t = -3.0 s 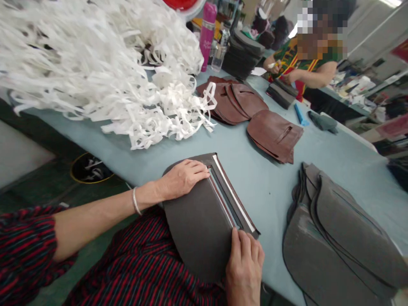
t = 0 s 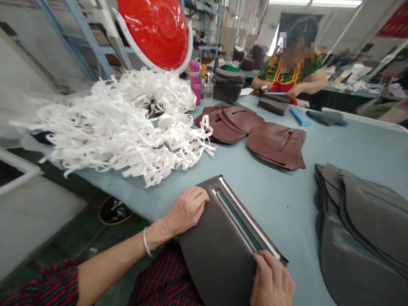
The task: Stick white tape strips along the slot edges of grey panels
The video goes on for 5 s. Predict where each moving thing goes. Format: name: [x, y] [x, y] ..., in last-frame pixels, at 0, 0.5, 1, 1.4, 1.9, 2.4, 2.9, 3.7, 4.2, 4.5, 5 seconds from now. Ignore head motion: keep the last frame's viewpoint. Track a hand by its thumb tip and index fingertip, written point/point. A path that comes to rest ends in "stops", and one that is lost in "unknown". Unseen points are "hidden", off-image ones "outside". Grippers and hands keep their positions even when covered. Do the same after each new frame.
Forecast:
grey slotted panel: [220, 247] [216, 241] [215, 243] [217, 242] [220, 243] [218, 244] [214, 245] [213, 243] [213, 234] [213, 234] [213, 231]
narrow white tape strip: [234, 223] [226, 208] [218, 196] [218, 197] [219, 197] [219, 197] [251, 249] [251, 249] [229, 210] [229, 210] [227, 204]
left hand: [204, 202]/[210, 203] [209, 197]/[220, 190] [206, 197]/[217, 190] [206, 197]/[216, 190] [206, 197]/[216, 191] [206, 198]/[219, 192] [211, 201]/[221, 196] [211, 202]/[223, 198] [212, 188]/[225, 186] [218, 210]/[229, 202] [218, 196]/[222, 181]
right hand: [259, 268]/[255, 256] [237, 213]/[231, 211] [229, 201]/[223, 202] [224, 198]/[223, 202] [225, 199]/[223, 200] [223, 204]/[218, 200] [222, 208]/[218, 202] [225, 213]/[221, 204] [232, 230]/[228, 228] [233, 225]/[228, 219] [228, 214]/[225, 216]

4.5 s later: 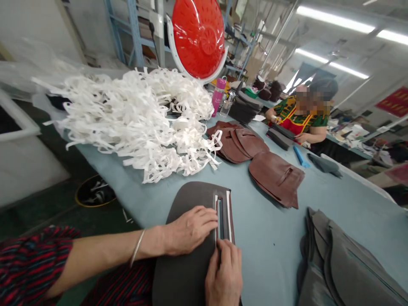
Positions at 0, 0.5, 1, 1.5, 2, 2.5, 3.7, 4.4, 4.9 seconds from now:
grey slotted panel: [191, 251] [191, 242] [190, 246] [194, 240] [223, 222] [199, 210] [221, 238] stops
narrow white tape strip: [216, 231] [217, 225] [217, 239] stops
wide white tape strip: hidden hidden hidden hidden hidden hidden [239, 191] [231, 217] [247, 229]
left hand: [208, 230]/[221, 225] [211, 214]/[219, 199] [210, 211]/[216, 198] [209, 233]/[215, 209] [218, 209]/[216, 196] [214, 164]/[217, 163] [214, 157]/[217, 153] unknown
right hand: [220, 250]/[215, 242] [216, 237]/[213, 238] [228, 227]/[227, 221] [229, 234]/[228, 227] unknown

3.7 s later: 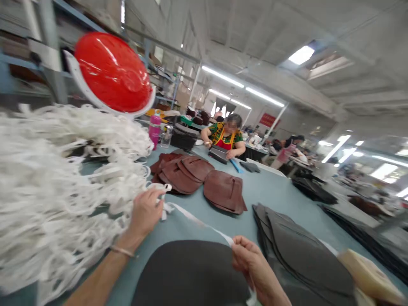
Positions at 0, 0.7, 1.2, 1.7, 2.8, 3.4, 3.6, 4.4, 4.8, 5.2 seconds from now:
wide white tape strip: [201, 223] [201, 257] [219, 259] outside [197, 227] [172, 195] stops
narrow white tape strip: hidden hidden hidden hidden hidden hidden hidden [186, 267] [201, 274] [224, 263]
right hand: [229, 245]/[231, 251] [227, 273]/[230, 277] [236, 268]/[237, 276] outside [226, 253]/[227, 265] [179, 208]/[183, 205] [138, 229]/[146, 238] [203, 267]/[209, 271] [214, 262]/[213, 267] [232, 274]/[229, 282]

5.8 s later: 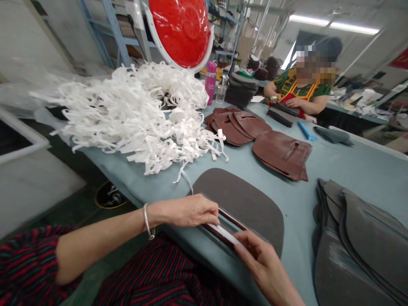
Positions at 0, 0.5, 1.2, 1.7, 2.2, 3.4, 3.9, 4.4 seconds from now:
narrow white tape strip: [224, 233] [223, 222] [216, 234] [222, 235] [241, 230] [228, 225] stops
left hand: [219, 218]/[213, 224] [200, 202]/[198, 208] [188, 180]/[194, 179] [169, 148]/[180, 152] [228, 215]/[223, 224] [196, 197]/[197, 200] [196, 196]/[197, 199] [199, 196]/[201, 198]
right hand: [236, 242]/[233, 247] [250, 238]/[244, 237] [254, 248]/[249, 245] [253, 249]/[247, 247] [260, 246]/[258, 252] unknown

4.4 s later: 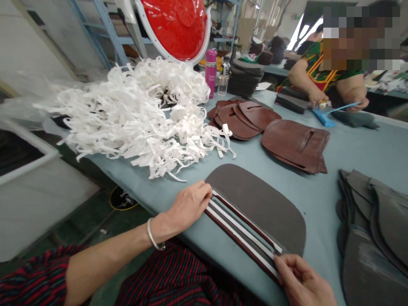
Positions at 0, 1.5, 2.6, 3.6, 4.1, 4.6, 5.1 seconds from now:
grey slotted panel: [254, 214] [259, 213] [252, 206] [255, 210] [256, 215] [257, 214] [254, 220]
narrow white tape strip: [242, 229] [242, 215] [236, 210] [248, 235] [250, 240] [250, 242] [235, 213]
left hand: [207, 198]/[209, 200] [226, 227]/[238, 210] [221, 202]/[224, 193] [219, 199]/[228, 185] [219, 199]/[229, 188] [222, 200]/[229, 194] [219, 201]/[230, 192]
right hand: [276, 256]/[279, 273] [260, 251]/[251, 238] [257, 223]/[256, 230] [226, 195]/[222, 187] [228, 200]/[224, 191] [228, 207]/[225, 198] [249, 250]/[242, 229]

